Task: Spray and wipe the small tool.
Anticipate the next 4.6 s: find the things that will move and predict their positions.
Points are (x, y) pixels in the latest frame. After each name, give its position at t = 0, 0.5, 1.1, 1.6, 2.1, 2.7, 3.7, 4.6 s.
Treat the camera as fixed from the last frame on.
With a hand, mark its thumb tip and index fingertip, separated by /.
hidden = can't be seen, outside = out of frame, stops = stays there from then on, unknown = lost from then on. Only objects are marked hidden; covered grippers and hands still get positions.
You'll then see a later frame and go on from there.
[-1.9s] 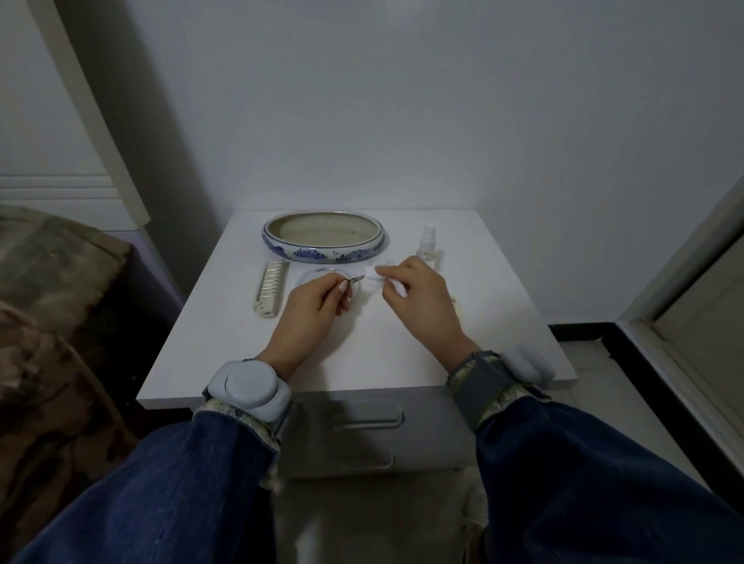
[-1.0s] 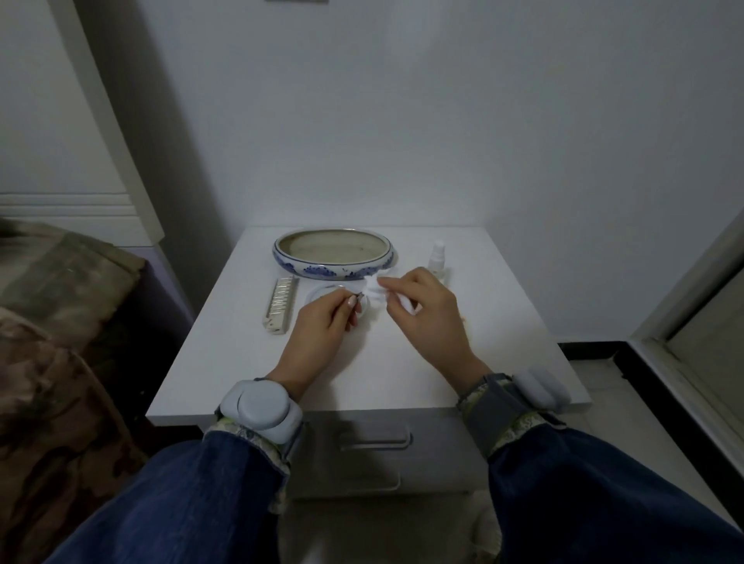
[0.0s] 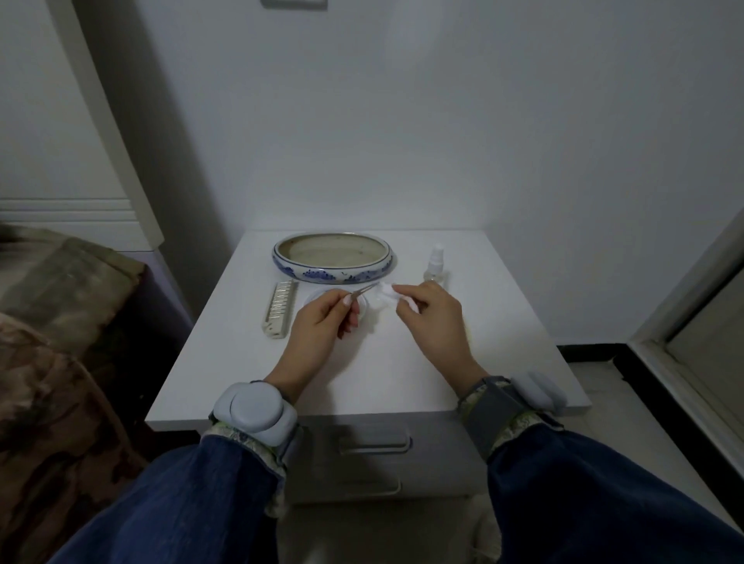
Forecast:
small metal hair clip: (365, 290) (372, 299) (367, 295) (363, 291) (369, 312) (371, 325) stops
white tissue: (386, 295) (390, 323) (374, 304) (396, 290) (414, 280) (404, 289) (405, 326) (407, 332)
left hand: (346, 295)/(360, 315) (356, 303)/(363, 325) (350, 302)/(362, 321) (347, 299)/(361, 315) (351, 318)/(350, 333) (363, 325)/(359, 332) (349, 307)/(347, 330) (344, 306)/(340, 331)
right hand: (402, 298)/(394, 284) (385, 305)/(373, 299) (382, 304)/(368, 286) (411, 290)/(404, 274) (423, 284)/(418, 266) (412, 292)/(407, 275) (405, 302)/(405, 316) (433, 315)/(439, 308)

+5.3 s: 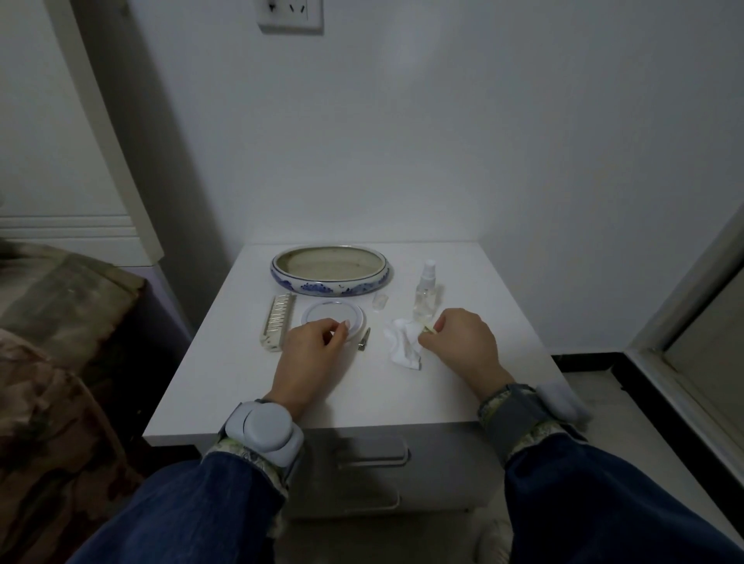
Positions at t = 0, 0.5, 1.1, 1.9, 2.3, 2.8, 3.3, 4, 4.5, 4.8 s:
yellow-green hair clip: (429, 329) (425, 300) (392, 317) (370, 308) (364, 304) (353, 295) stops
clear spray bottle: (425, 291) (425, 291) (425, 291) (426, 286) (436, 283) (418, 292) (413, 293) (443, 282) (464, 283) (461, 287)
left hand: (344, 319)/(344, 340) (347, 321)/(346, 340) (367, 323)/(371, 339) (349, 315)/(354, 333) (343, 311)/(348, 330) (335, 303)/(345, 322) stops
right hand: (423, 334)/(438, 339) (420, 307)/(422, 305) (384, 321)/(379, 320) (408, 292)/(431, 264) (430, 279)/(440, 259) (402, 301)/(404, 265) (403, 296)/(399, 264) (434, 277)/(435, 268) (452, 285)/(469, 258) (445, 292)/(470, 265)

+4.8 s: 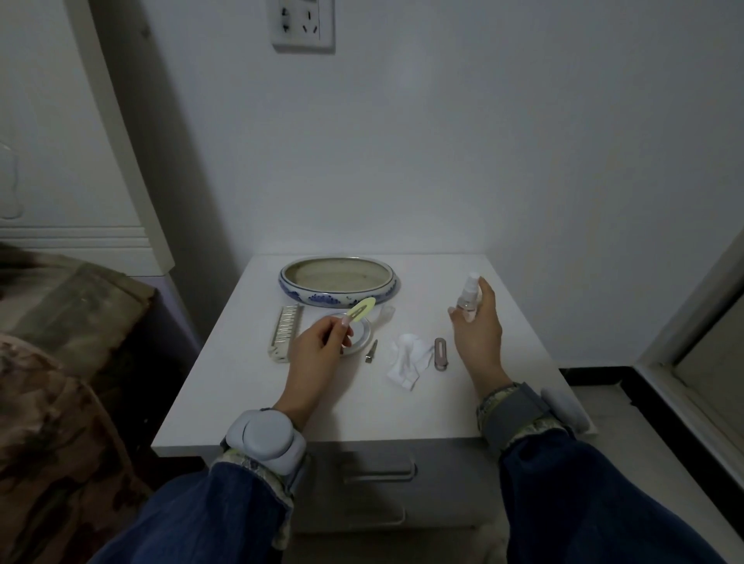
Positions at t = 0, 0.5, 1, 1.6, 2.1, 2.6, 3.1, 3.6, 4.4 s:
white tissue: (409, 359) (405, 372) (378, 309) (396, 316) (381, 327) (410, 308) (386, 321) (397, 340) (373, 327)
yellow-green hair clip: (360, 309) (358, 308) (360, 320) (379, 327) (380, 325) (382, 323) (376, 333) (385, 320) hidden
left hand: (342, 316)/(353, 335) (341, 316)/(351, 334) (348, 324)/(354, 344) (365, 327)/(370, 347) (363, 330)/(371, 348) (368, 330)/(373, 352) (369, 334)/(374, 354) (370, 328)/(379, 351) (362, 330)/(369, 352)
right hand: (452, 305)/(477, 278) (384, 357)/(395, 345) (391, 309)/(381, 296) (403, 315)/(397, 298) (380, 331)/(372, 312) (417, 309)/(413, 291) (391, 327)/(384, 311) (390, 330)/(371, 319) (379, 328)/(366, 315)

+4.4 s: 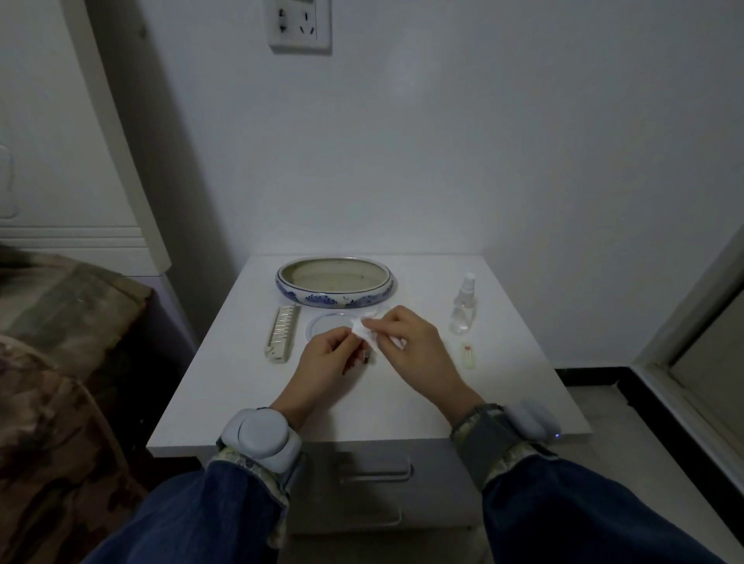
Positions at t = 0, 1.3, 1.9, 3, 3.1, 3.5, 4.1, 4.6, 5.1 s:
white tissue: (369, 327) (407, 310) (391, 320) (412, 315) (417, 307) (383, 326) (372, 329) (396, 311) (398, 322)
right hand: (375, 328)/(363, 315) (418, 308)/(412, 292) (389, 329)/(381, 316) (411, 302)/(391, 291) (423, 295)/(413, 284) (383, 331)/(372, 316) (376, 333)/(365, 320) (405, 312)/(397, 296) (404, 322)/(396, 309)

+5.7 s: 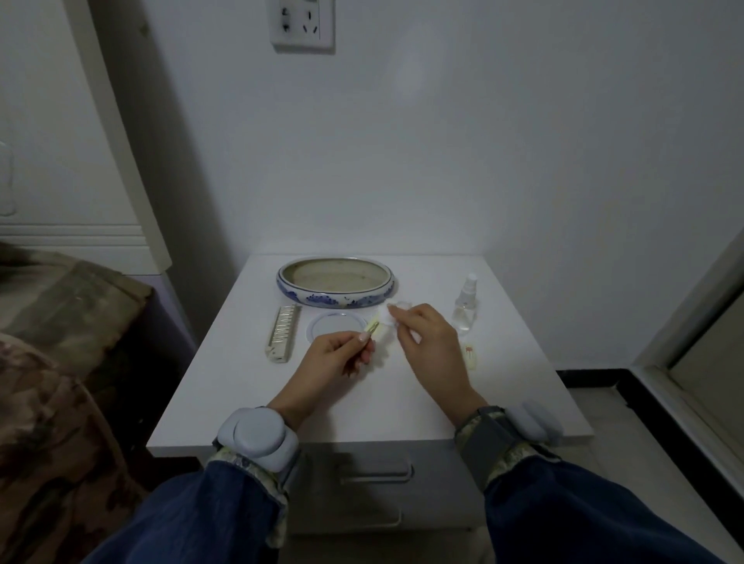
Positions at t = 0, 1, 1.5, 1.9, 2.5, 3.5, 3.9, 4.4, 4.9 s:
white tissue: (392, 315) (436, 313) (428, 316) (432, 320) (403, 323) (409, 336) stops
yellow-green hair clip: (373, 328) (362, 317) (386, 352) (384, 353) (384, 358) stops
pink-brown hair clip: (439, 357) (439, 357) (439, 357) (439, 357) hidden (438, 353) (437, 347) (415, 324) (393, 332)
left hand: (367, 333)/(377, 351) (352, 322)/(356, 347) (390, 360)/(372, 370) (392, 363)/(371, 367) (386, 361)/(365, 369) (380, 352)/(365, 365) (379, 351)/(366, 366) (369, 337)/(366, 355) (378, 337)/(378, 356)
right hand: (401, 320)/(390, 301) (434, 301)/(425, 295) (433, 312)/(427, 305) (435, 315)/(430, 309) (415, 322)/(414, 309) (433, 362)/(444, 357) (435, 353)/(444, 349) (419, 324)/(419, 312) (404, 320)/(402, 322)

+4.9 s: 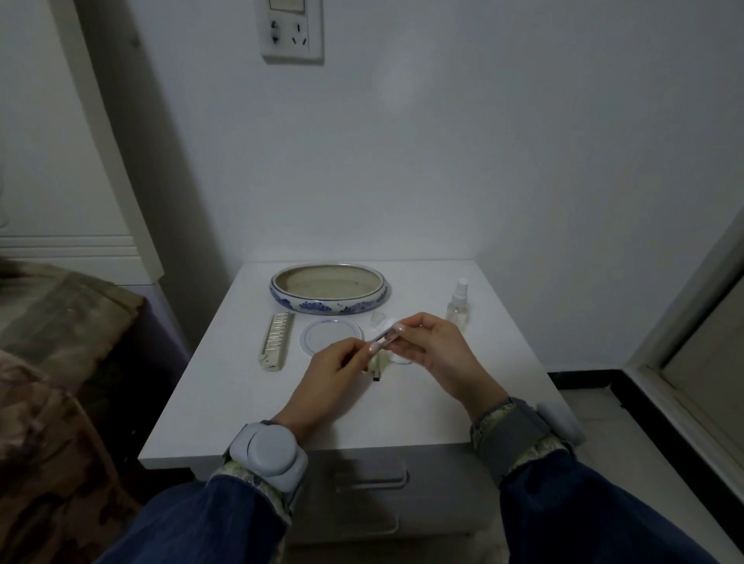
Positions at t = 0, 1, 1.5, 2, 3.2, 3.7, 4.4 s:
white tissue: (401, 355) (401, 355) (401, 355) (401, 355) (401, 355) (381, 340) (394, 313)
clear spray bottle: (458, 306) (458, 306) (439, 308) (401, 322) (433, 312) stops
pink-brown hair clip: (386, 337) (371, 331) (363, 325) stops
left hand: (371, 343)/(371, 362) (350, 334)/(356, 364) (341, 327)/(346, 359) stops
right hand: (396, 326)/(394, 328) (443, 309)/(466, 288) (423, 306)/(428, 275) (390, 329)/(380, 293) (414, 319)/(434, 281) (383, 340)/(372, 330) (397, 313)/(391, 291)

